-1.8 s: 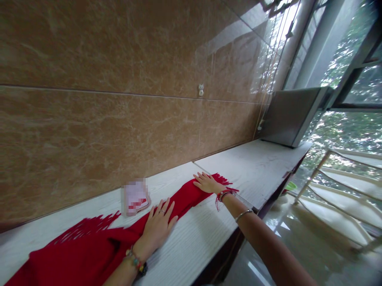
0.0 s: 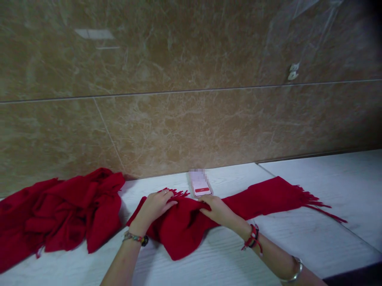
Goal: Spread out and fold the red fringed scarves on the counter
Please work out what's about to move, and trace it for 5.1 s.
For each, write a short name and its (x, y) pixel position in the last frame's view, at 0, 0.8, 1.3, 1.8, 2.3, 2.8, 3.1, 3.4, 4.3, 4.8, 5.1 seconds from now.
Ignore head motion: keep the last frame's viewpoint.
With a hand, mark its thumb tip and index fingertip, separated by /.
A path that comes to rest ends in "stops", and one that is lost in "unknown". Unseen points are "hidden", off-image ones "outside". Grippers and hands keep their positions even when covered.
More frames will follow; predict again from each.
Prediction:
red fringed scarf: (212, 214) (211, 217) (211, 217) (214, 217) (198, 218) (192, 218) (191, 216) (192, 219) (191, 225) (182, 225) (183, 221)
left hand: (175, 202)/(172, 201) (144, 208)/(147, 198) (135, 198)/(139, 195) (124, 216)/(126, 209) (90, 203)/(88, 199) (174, 213)/(176, 197) (179, 210)/(178, 194) (171, 205)/(174, 200) (173, 224)/(176, 213) (145, 223)/(148, 221) (148, 216)/(149, 212)
right hand: (201, 210)/(195, 205) (206, 207)/(198, 197) (206, 204)/(201, 192) (210, 198)/(205, 188) (210, 200)/(204, 194) (210, 206)/(203, 193) (214, 202)/(206, 193) (216, 198)/(211, 197) (215, 219)/(214, 218) (217, 207)/(213, 208) (218, 199)/(214, 200)

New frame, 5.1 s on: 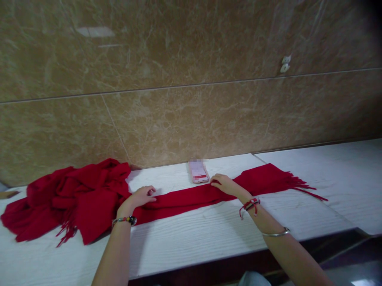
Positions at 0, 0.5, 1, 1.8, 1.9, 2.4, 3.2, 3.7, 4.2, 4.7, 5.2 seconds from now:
red fringed scarf: (182, 200) (183, 195) (190, 194) (194, 194) (195, 193) (199, 193) (196, 194) (193, 195) (196, 194) (196, 194) (192, 195)
left hand: (152, 197)/(153, 193) (157, 194)/(160, 186) (169, 201)/(175, 199) (186, 198)/(189, 197) (186, 202)/(189, 202) (195, 204)/(199, 194) (189, 203)/(191, 191) (189, 204)/(191, 192) (192, 204)/(196, 196) (191, 205)/(195, 196) (187, 203)/(190, 193)
right hand: (213, 183)/(210, 184) (211, 185)/(205, 177) (221, 189)/(218, 187) (234, 193)/(229, 192) (235, 196)/(230, 196) (220, 206)/(212, 193) (217, 196)/(217, 184) (212, 199)/(213, 185) (216, 192)/(219, 186) (215, 190)/(219, 187) (202, 197)/(199, 189)

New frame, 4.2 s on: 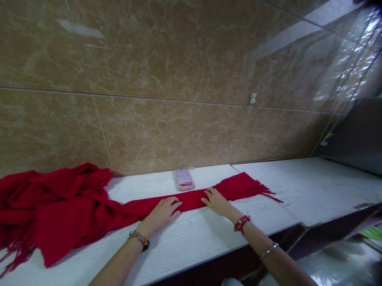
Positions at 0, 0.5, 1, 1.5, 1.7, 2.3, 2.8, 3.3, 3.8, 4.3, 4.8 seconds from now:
red fringed scarf: (183, 202) (183, 202) (179, 202) (172, 205) (166, 206) (162, 208) stops
left hand: (180, 211)/(183, 203) (179, 213)/(182, 203) (175, 211)/(177, 201) (160, 216)/(165, 201) (130, 214)/(140, 207) (90, 224)/(94, 203) (105, 216)/(117, 213) (82, 228)/(94, 220) (34, 218)/(54, 205) (39, 235)/(77, 210) (134, 226)/(140, 219)
right hand: (201, 200)/(203, 193) (200, 197)/(204, 194) (189, 205)/(186, 197) (186, 210)/(181, 201) (186, 210)/(182, 202) (174, 217)/(164, 213) (180, 212)/(170, 211) (183, 212)/(172, 213) (183, 211)/(173, 213) (182, 212)/(173, 213) (180, 212)/(173, 211)

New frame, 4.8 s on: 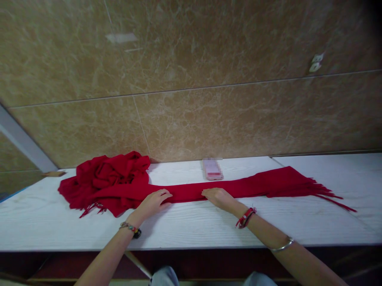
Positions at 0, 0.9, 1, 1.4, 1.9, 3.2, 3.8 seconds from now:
left hand: (168, 202)/(173, 197) (145, 202)/(156, 198) (149, 203)/(156, 198) (181, 199)/(185, 189) (176, 197)/(179, 188) (171, 195)/(167, 186) (177, 197)/(173, 186)
right hand: (207, 197)/(201, 196) (210, 199)/(201, 196) (210, 200)/(201, 197) (205, 202)/(199, 191) (204, 205)/(196, 195) (224, 191)/(222, 181) (207, 201)/(204, 189)

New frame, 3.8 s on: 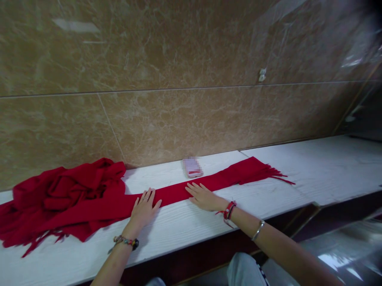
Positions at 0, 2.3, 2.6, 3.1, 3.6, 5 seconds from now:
red fringed scarf: (175, 193) (178, 189) (180, 190) (179, 191) (181, 191) (182, 185)
left hand: (159, 201)/(154, 191) (192, 194)/(192, 184) (192, 194)/(192, 185) (182, 193)/(183, 185) (180, 193)/(180, 184) (185, 174)/(188, 172)
right hand: (190, 199)/(186, 188) (256, 163)/(251, 158) (219, 182)/(214, 173) (204, 190)/(199, 183) (199, 198)/(193, 190) (195, 187)/(194, 188)

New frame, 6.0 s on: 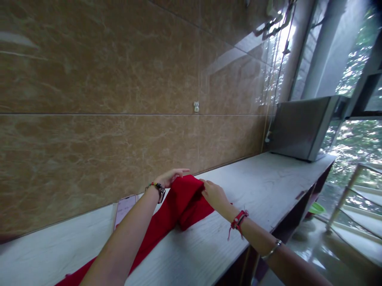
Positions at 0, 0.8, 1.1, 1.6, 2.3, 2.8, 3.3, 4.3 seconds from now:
red fringed scarf: (174, 208) (177, 208) (178, 208) (179, 208) (177, 207) (167, 218) (160, 225) (153, 228)
left hand: (182, 177)/(191, 171) (193, 181)/(193, 183) (194, 184)/(196, 181) (195, 180)/(196, 178) (193, 178)/(193, 173) (175, 203)/(174, 198) (164, 209)/(166, 205) (136, 252)/(148, 223)
right hand: (204, 191)/(199, 180) (207, 190)/(202, 184) (205, 197)/(205, 181) (206, 194)/(206, 181) (210, 188)/(202, 180) (213, 194)/(201, 186) (210, 197)/(198, 189) (206, 202)/(194, 198)

